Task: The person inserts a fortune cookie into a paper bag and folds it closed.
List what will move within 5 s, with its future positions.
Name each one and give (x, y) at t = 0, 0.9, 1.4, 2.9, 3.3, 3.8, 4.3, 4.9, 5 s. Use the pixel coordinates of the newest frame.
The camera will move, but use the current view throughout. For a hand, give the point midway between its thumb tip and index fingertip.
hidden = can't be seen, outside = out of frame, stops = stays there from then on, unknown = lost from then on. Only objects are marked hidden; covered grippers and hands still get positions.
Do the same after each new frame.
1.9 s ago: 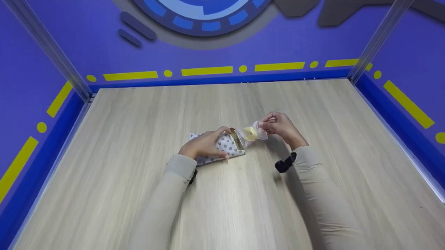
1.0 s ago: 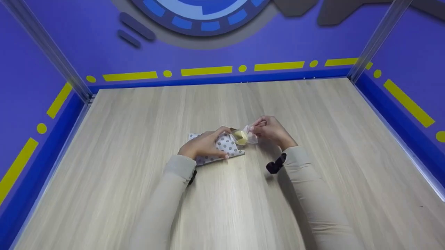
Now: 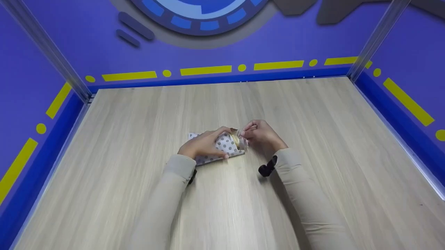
right hand: (245, 136) (238, 138) (236, 139) (239, 131) (239, 131) (235, 132) (232, 134) (241, 150) (241, 152)

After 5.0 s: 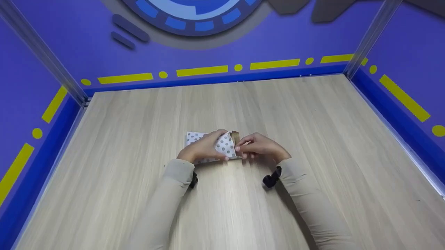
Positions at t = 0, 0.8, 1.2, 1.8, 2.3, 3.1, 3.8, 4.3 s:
polka-dot paper bag: (212, 147) (211, 147) (213, 148) (219, 147) (227, 141) (232, 131) stops
left hand: (230, 147) (229, 145) (227, 139) (217, 124) (218, 124) (217, 123) (220, 124) (224, 122)
right hand: (239, 152) (237, 156) (238, 145) (243, 133) (248, 124) (254, 115) (254, 116) (251, 121)

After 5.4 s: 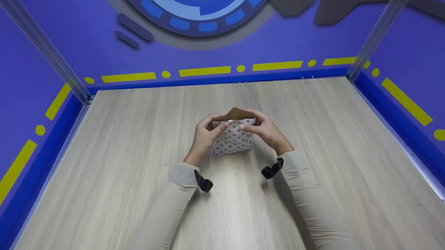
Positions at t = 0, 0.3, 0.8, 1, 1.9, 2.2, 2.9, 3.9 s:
polka-dot paper bag: (233, 135) (233, 137) (232, 141) (232, 142) (233, 150) (233, 151) stops
left hand: (229, 123) (229, 122) (227, 120) (226, 121) (224, 126) (223, 128) (223, 129) (222, 132)

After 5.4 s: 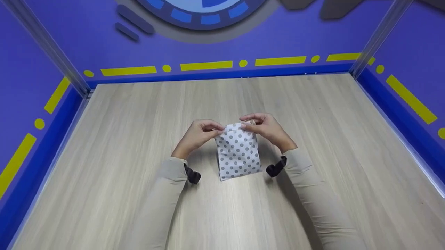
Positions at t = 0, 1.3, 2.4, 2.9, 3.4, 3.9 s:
polka-dot paper bag: (238, 151) (236, 150) (236, 151) (234, 150) (225, 150) (233, 147)
left hand: (226, 133) (233, 129) (229, 131) (224, 129) (215, 129) (218, 127)

